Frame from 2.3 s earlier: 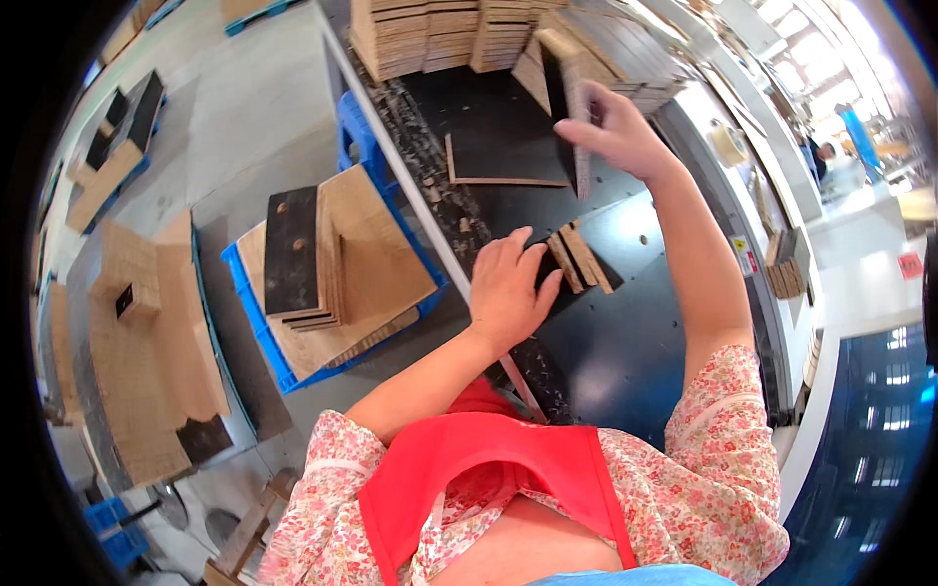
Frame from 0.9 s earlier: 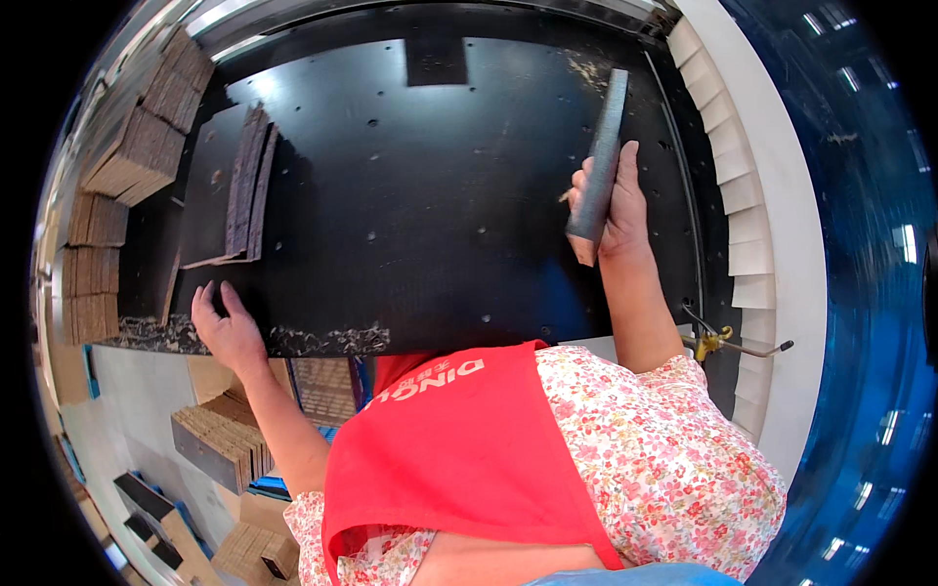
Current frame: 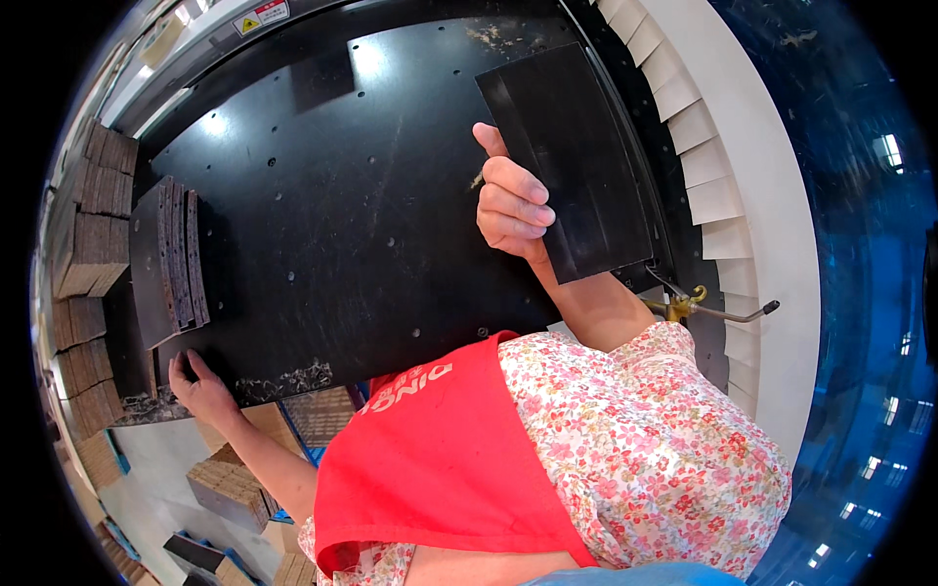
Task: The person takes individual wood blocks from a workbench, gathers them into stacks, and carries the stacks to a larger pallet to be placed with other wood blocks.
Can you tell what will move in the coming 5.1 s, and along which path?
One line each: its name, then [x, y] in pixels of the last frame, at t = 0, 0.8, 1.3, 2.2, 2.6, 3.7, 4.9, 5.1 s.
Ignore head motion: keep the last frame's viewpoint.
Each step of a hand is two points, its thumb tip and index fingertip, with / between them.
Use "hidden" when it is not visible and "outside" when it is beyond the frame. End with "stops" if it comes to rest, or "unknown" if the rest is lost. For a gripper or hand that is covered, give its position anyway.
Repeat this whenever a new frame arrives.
black laminated wood board: [569, 161] [489, 159] [501, 157] [472, 139] [495, 24] outside outside outside
left hand: [188, 351]/[176, 354] [191, 353]/[180, 354] [192, 352]/[181, 353] [192, 352]/[179, 353] [195, 353]/[184, 354] [200, 359]/[187, 358] [195, 341]/[182, 346] [204, 368]/[189, 373]
right hand: [526, 153]/[474, 123] [545, 135]/[532, 122] [557, 125]/[532, 117] [496, 193]/[493, 166] [493, 48]/[498, 51] outside/[537, 3] outside [442, 23]/[461, 21]

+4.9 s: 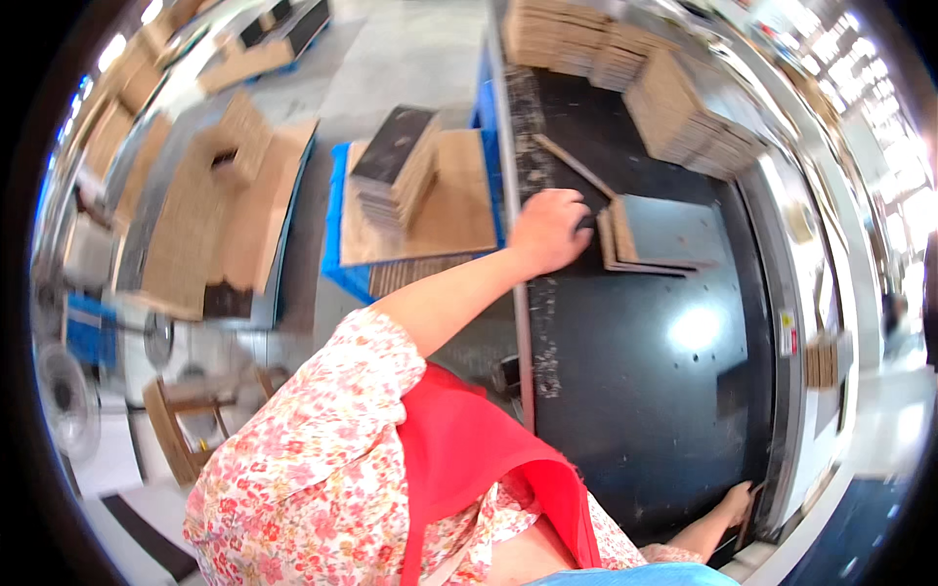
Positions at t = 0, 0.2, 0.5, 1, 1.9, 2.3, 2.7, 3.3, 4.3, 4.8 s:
stack of black drilled wood boards: [396, 164] [396, 164] [396, 164] [396, 164] [408, 181] [414, 185] [412, 186] [419, 186] [395, 206] [373, 192]
left hand: [577, 230]/[576, 211] [561, 241]/[562, 222] [411, 295]/[418, 286] [340, 171]/[367, 186] [376, 153]/[405, 180] [386, 145]/[421, 169] [375, 162]/[407, 189] [358, 198]/[385, 223] [315, 216]/[361, 218] [300, 193]/[347, 197]
right hand: [748, 471]/[746, 488] [735, 447]/[733, 457] [642, 352]/[631, 336] [454, 208]/[452, 219] [425, 155]/[407, 160] [424, 162]/[409, 169] [422, 186]/[408, 189] [422, 226]/[415, 226] [444, 191]/[431, 200] [425, 141]/[409, 169]

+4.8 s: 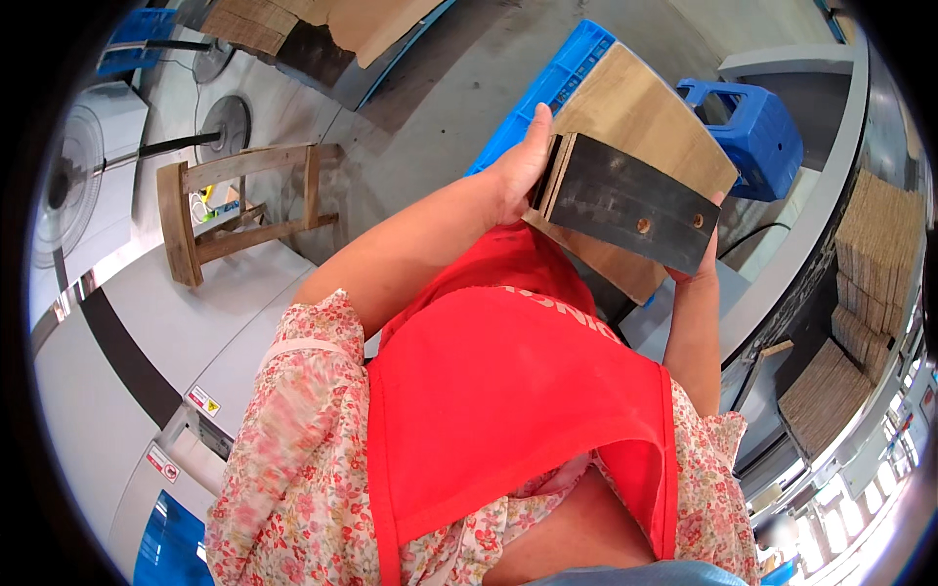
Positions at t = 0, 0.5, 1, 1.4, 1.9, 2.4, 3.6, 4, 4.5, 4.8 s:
stack of black drilled wood boards: [630, 202] [623, 194] [624, 189] [624, 199] [622, 203] [561, 150] outside hidden outside outside
left hand: [545, 101]/[591, 147] [550, 98]/[598, 140] [533, 126]/[578, 157] [537, 133]/[578, 160] [541, 140]/[579, 159] [476, 92]/[516, 119] outside outside outside outside
right hand: [719, 194]/[673, 178] [713, 183]/[670, 171] [659, 201]/[652, 182] [671, 198]/[655, 179] [675, 196]/[651, 175] [623, 171]/[604, 148] outside outside outside outside

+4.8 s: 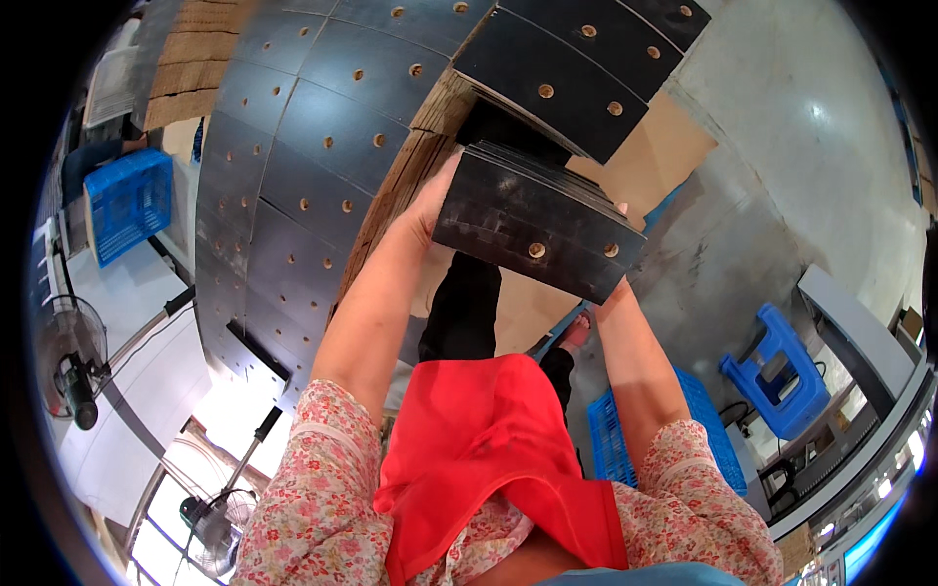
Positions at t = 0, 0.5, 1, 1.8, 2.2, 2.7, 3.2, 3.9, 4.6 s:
stack of black drilled wood boards: [538, 224] [531, 188] [531, 190] [514, 155] [507, 151] [494, 155] [515, 143] stops
left hand: [481, 163]/[495, 163] [463, 137]/[483, 139] [471, 172]/[495, 155] [472, 133]/[496, 116] [454, 149]/[494, 124] [456, 161]/[493, 142] [460, 148]/[496, 123] [464, 145]/[496, 123] [472, 176]/[495, 164]
right hand: [623, 200]/[574, 192] [612, 189]/[565, 185] [610, 186]/[568, 182] [592, 169]/[556, 167] [662, 150]/[675, 127] [521, 120]/[536, 67] outside outside/[624, 3] [767, 152]/[774, 141]

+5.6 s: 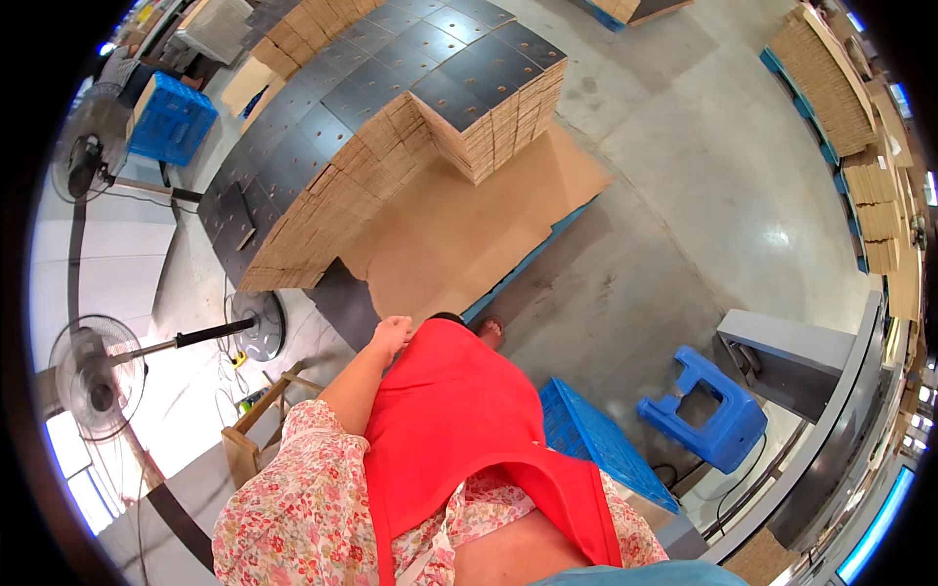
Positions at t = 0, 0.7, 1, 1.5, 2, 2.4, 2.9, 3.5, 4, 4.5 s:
left hand: [408, 316]/[409, 321] [368, 378]/[372, 383] [358, 405]/[363, 413] [351, 435]/[353, 442] [369, 447]/[370, 444] [384, 463]/[382, 456] [366, 440]/[363, 431] [274, 279]/[251, 270] [265, 218]/[245, 224] [245, 228]/[257, 228]
right hand: [561, 478]/[566, 475] [566, 480]/[570, 474] [555, 487]/[575, 469] [551, 492]/[571, 471] [477, 495]/[492, 483] [463, 525]/[476, 513] [482, 522]/[492, 512] [475, 518]/[488, 512] [455, 536]/[466, 535] [433, 536]/[444, 535]

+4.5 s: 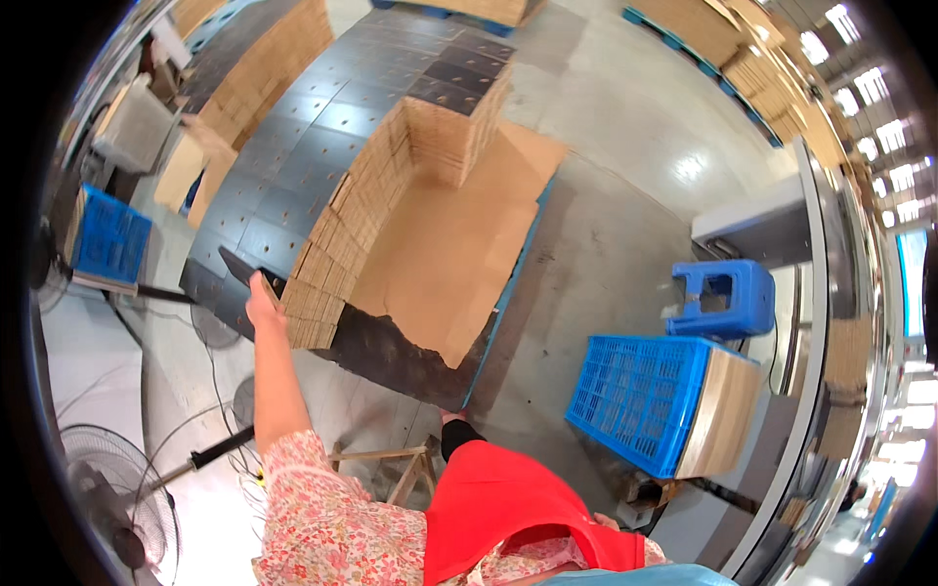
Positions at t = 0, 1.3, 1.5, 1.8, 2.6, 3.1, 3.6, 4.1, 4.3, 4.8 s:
black wood board with two holes: [249, 272] [776, 538] [792, 517] [807, 475] [822, 416] [818, 440] [805, 467] [807, 476] [818, 450] [820, 401]
left hand: [257, 272]/[264, 278] [747, 538]/[763, 512] [758, 520]/[779, 497] [772, 484]/[788, 461] [802, 415]/[812, 393] [801, 436]/[805, 417] [782, 474]/[785, 450] [780, 478]/[789, 456] [795, 451]/[804, 428] [801, 401]/[809, 379]
right hand: [587, 520]/[593, 515] [679, 575]/[680, 570] [710, 581]/[712, 576] [739, 572]/[740, 568] [743, 556]/[749, 552] [753, 558]/[759, 559] [767, 553]/[766, 551] [759, 559]/[764, 555] [757, 561]/[763, 556] [772, 558]/[776, 555]

